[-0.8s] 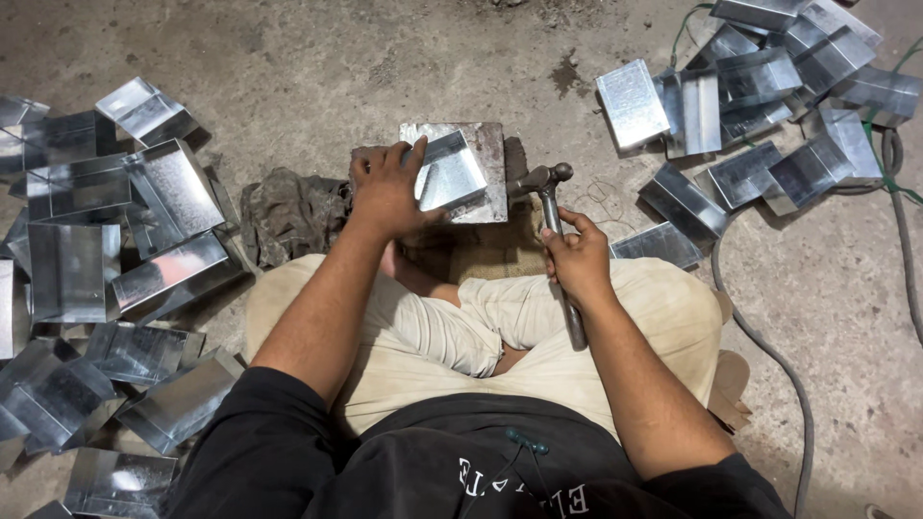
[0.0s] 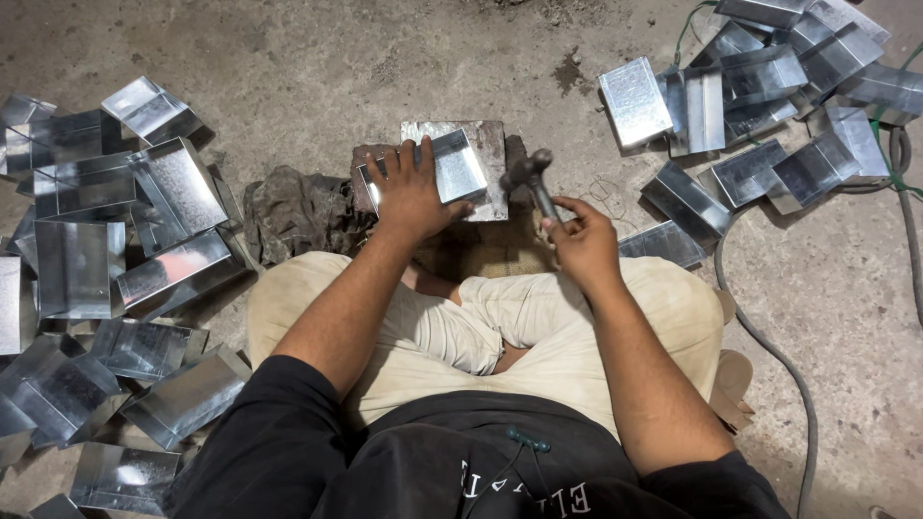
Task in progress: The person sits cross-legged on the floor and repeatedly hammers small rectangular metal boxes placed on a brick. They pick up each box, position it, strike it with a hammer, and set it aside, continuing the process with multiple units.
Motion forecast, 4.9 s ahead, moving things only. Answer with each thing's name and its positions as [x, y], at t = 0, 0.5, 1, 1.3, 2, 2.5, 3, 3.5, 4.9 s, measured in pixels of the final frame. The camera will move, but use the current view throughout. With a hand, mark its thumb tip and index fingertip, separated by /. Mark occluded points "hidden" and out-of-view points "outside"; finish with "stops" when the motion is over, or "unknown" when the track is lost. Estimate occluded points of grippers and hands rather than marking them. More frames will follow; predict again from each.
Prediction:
ball-peen hammer: [545, 206] [571, 222] [542, 209] [490, 208] [544, 203] [568, 208] [553, 221] [561, 196] [590, 161]
rectangular sheet-metal box: [433, 170] [437, 200] [403, 167] [404, 168] [442, 158] [449, 158] [443, 154] [414, 172] [434, 182]
left hand: [470, 207]/[418, 139] [410, 234]/[415, 152] [373, 149]/[368, 141] [376, 148]/[375, 144] [403, 144]/[400, 115] [413, 160]/[408, 124] [420, 149]/[423, 122] [430, 162]/[437, 155] [436, 226]/[439, 141]
right hand: [544, 223]/[549, 201] [563, 215]/[575, 208] [536, 225]/[547, 201] [493, 234]/[493, 204] [540, 225]/[553, 199] [552, 223]/[572, 189] [542, 229]/[554, 202] [550, 215]/[567, 177] [579, 204]/[598, 188]

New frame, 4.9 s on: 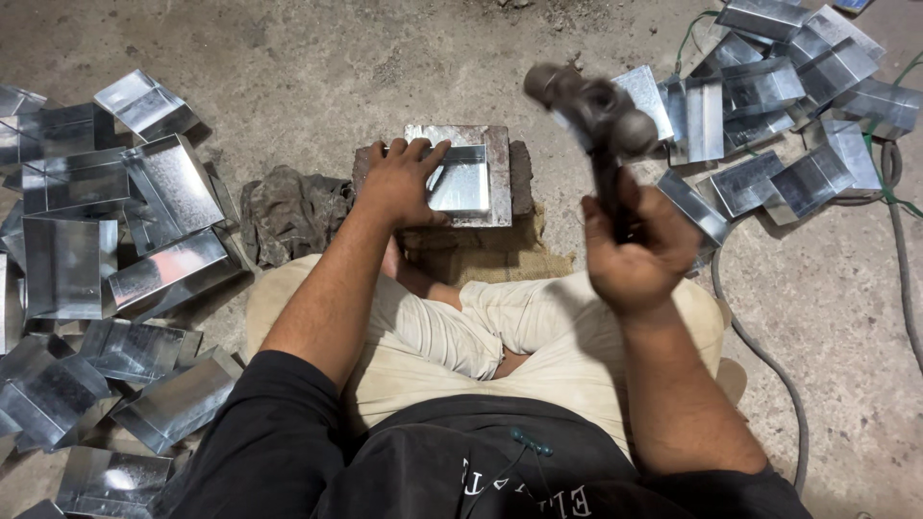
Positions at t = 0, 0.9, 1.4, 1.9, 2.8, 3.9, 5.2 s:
ball-peen hammer: [606, 161] [706, 160] [508, 187] [527, 230] [541, 198] [545, 213] [509, 230]
rectangular sheet-metal box: [440, 180] [407, 201] [400, 204] [429, 150] [436, 177] [426, 175] [858, 81]
left hand: [442, 225]/[446, 139] [423, 188]/[397, 153] [416, 201]/[397, 160] [426, 208]/[399, 102] [436, 229]/[432, 135] [437, 222]/[432, 131] [761, 59]/outside
right hand: [592, 204]/[613, 188] [619, 190]/[645, 183] [512, 218]/[517, 185] [519, 229]/[523, 213] [534, 224]/[543, 192] [533, 215]/[545, 197] [539, 214]/[556, 192]

